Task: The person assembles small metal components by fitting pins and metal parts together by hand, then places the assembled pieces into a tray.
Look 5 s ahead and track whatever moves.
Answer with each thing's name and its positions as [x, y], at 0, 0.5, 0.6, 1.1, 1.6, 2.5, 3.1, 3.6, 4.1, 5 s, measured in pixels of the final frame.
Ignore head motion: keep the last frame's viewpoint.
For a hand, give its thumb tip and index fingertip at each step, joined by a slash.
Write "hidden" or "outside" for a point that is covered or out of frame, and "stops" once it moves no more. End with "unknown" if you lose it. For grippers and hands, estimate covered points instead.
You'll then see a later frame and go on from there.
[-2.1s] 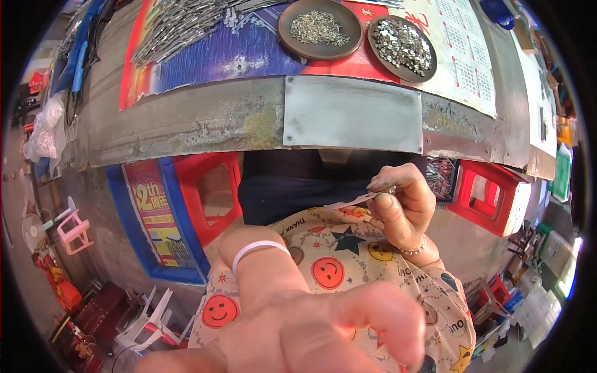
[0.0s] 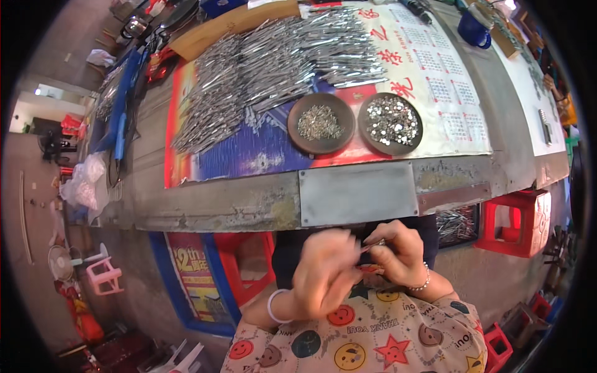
slim metal two-leg component: [368, 247] [371, 236] [373, 237] [359, 227] hidden hidden hidden [365, 197] [357, 219] hidden
left hand: [352, 278]/[353, 263] [369, 246]/[375, 223] [370, 247]/[375, 226] [355, 234]/[365, 216] [374, 181]/[387, 172] [339, 185]/[357, 176] [356, 181]/[372, 172] [360, 209]/[368, 191] [352, 232]/[353, 215] [355, 232]/[353, 219]
right hand: [369, 249]/[369, 239] [372, 236]/[376, 228] [373, 236]/[380, 229] [367, 259]/[368, 260] [336, 250]/[334, 232] [340, 239]/[335, 226] [336, 243]/[331, 224] [357, 264]/[357, 256] [353, 223]/[366, 218] [362, 212]/[367, 204]

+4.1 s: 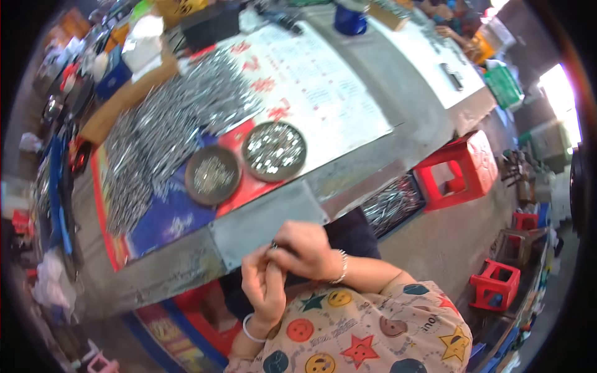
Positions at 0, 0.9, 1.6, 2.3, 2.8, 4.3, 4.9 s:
slim metal two-leg component: [272, 248] hidden hidden hidden [268, 255] [272, 266] [272, 268]
left hand: [274, 261]/[268, 247] [278, 259]/[271, 249] [274, 259]/[268, 250] [276, 265]/[271, 257] [272, 269]/[267, 260] [274, 273]/[266, 263] [272, 279]/[265, 265]
right hand: [269, 253]/[279, 245] [276, 241]/[277, 232] [270, 249]/[278, 247] [273, 249]/[275, 236] [267, 262]/[279, 256] [276, 260]/[276, 258] [272, 265]/[274, 263]

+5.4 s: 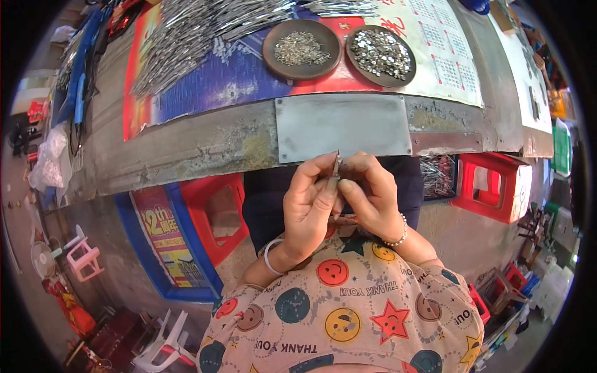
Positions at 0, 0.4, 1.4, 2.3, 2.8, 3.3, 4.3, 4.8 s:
slim metal two-leg component: [335, 172] [337, 174] [285, 214] [179, 273] hidden hidden hidden hidden
left hand: [333, 185]/[329, 155] [334, 189]/[329, 158] [282, 226]/[270, 205] [186, 270]/[179, 263] [280, 218]/[288, 208] [285, 205]/[298, 192] [171, 97]/[167, 89] [193, 94]/[185, 89]
right hand: [344, 178]/[341, 171] [337, 182]/[342, 176] [295, 191]/[297, 192] [278, 242]/[282, 226] [341, 195]/[345, 184] [410, 133]/[406, 128] [409, 126]/[398, 126] [405, 124]/[396, 124]

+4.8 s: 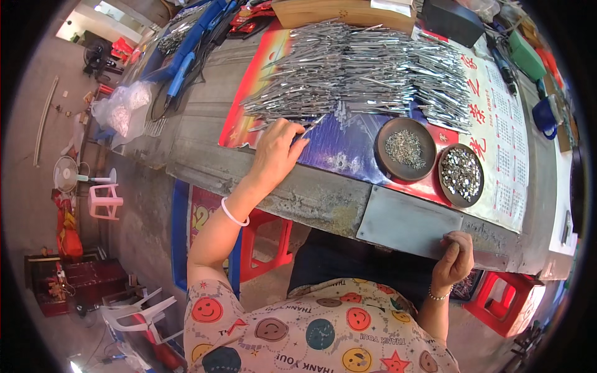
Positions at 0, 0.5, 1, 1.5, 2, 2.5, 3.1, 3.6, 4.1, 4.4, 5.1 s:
slim metal two-leg component: [312, 127] [315, 139] [375, 259] [374, 272] [369, 279] [364, 273] [361, 274] [367, 282] [368, 281] [360, 280] [394, 292]
left hand: [303, 141]/[299, 133] [304, 139]/[300, 134] [357, 261]/[364, 249] [371, 277]/[380, 258] [361, 283]/[372, 276] [360, 277]/[368, 270] [357, 277]/[362, 272] [364, 284]/[368, 279] [366, 283]/[371, 277] [359, 283]/[366, 279] [387, 294]/[389, 287]
right hand: [456, 241]/[450, 237] [451, 236]/[447, 235] [427, 258]/[434, 245] [387, 271]/[392, 262] [412, 153]/[415, 146] [413, 145]/[419, 137] [402, 143]/[405, 136] [403, 129]/[410, 129] [406, 129]/[411, 132] [408, 170]/[412, 175] [403, 283]/[402, 276]

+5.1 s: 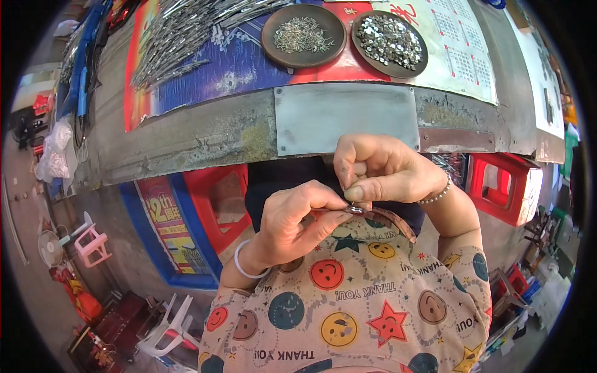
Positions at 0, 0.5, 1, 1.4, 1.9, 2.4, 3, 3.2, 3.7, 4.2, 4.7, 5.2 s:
slim metal two-leg component: [351, 210] [355, 212] [355, 224] [347, 229] hidden hidden [329, 181] [336, 189] [314, 183] [323, 172] [330, 181] [346, 171]
small metal pin: [352, 204] [359, 207] [354, 222] hidden hidden hidden hidden hidden hidden hidden hidden hidden
left hand: [344, 215]/[339, 205] [347, 215]/[341, 207] [345, 230]/[335, 218] [340, 234]/[333, 222] [323, 195]/[321, 183] [312, 181]/[312, 173] [323, 183]/[331, 174] [329, 191]/[335, 181] [312, 185]/[318, 176] [322, 178]/[325, 166] [328, 188]/[333, 173] [340, 181]/[349, 159]
right hand: [352, 194]/[348, 184] [357, 201]/[355, 188] [348, 226]/[346, 210] [351, 231]/[349, 220] [337, 201]/[337, 191] [337, 196]/[349, 178] [403, 129]/[406, 111] [407, 88]/[406, 71] [386, 82]/[391, 76] [361, 177]/[366, 169] [358, 192]/[360, 186] [355, 184]/[360, 175]

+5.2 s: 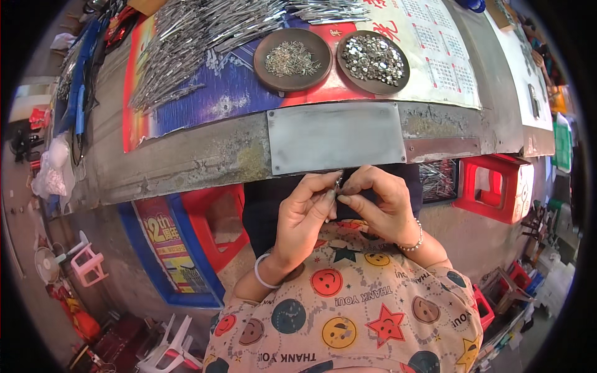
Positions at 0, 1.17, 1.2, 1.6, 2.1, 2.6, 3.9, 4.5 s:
slim metal two-leg component: [336, 187] [334, 202] [329, 200] [327, 191] [332, 192] [356, 193] [340, 192] [332, 199]
left hand: [330, 197]/[338, 176] [331, 208]/[331, 199] [328, 208]/[327, 199] [328, 203]/[319, 187] [325, 204]/[322, 186] [349, 213]/[355, 196] [340, 211]/[333, 196] [339, 211]/[333, 203]
right hand: [345, 199]/[349, 190] [342, 204]/[343, 198] [339, 204]/[339, 198] [345, 209]/[343, 201] [344, 203]/[351, 198] [343, 200]/[352, 200] [351, 183]/[388, 147] [339, 192]/[371, 144]

